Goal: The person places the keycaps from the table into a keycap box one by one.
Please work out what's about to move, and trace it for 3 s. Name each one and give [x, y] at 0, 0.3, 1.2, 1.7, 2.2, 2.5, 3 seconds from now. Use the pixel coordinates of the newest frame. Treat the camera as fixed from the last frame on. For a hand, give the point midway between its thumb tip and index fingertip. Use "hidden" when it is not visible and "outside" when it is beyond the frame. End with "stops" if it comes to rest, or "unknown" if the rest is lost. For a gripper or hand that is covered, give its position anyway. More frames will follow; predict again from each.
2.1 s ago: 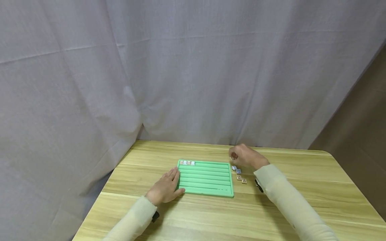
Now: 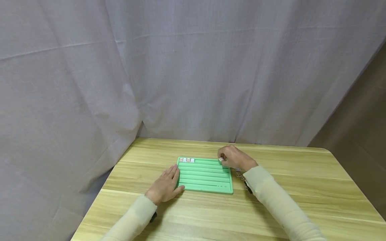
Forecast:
cream keycap with orange print: [221, 159] [215, 160] [199, 159] [196, 160] stops
right hand: [227, 160] [221, 161] [206, 160] [203, 160] stops

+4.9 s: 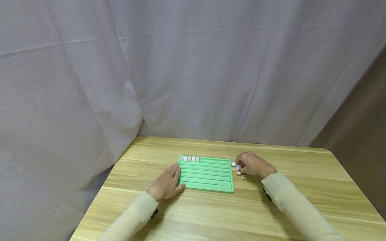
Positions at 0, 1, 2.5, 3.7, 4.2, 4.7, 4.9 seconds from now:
white keycap with bluish print: [238, 167] [234, 161] [225, 160] [217, 160] [214, 159] [207, 159] [205, 159]
right hand: [244, 168] [240, 164] [231, 162] [224, 162] [219, 161] [214, 160] [211, 160]

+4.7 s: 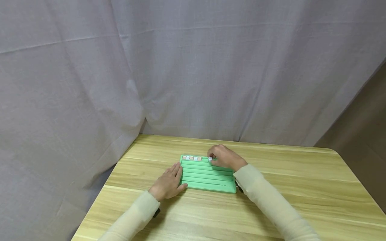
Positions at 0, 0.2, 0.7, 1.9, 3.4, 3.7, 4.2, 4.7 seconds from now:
cream keycap with orange print: [248, 178] [248, 178] [248, 178] [248, 178] [248, 178] [247, 177] [246, 174] [240, 167]
right hand: [217, 160] [214, 160] [211, 159] [211, 160] [250, 172] [252, 178] [252, 175] [244, 170]

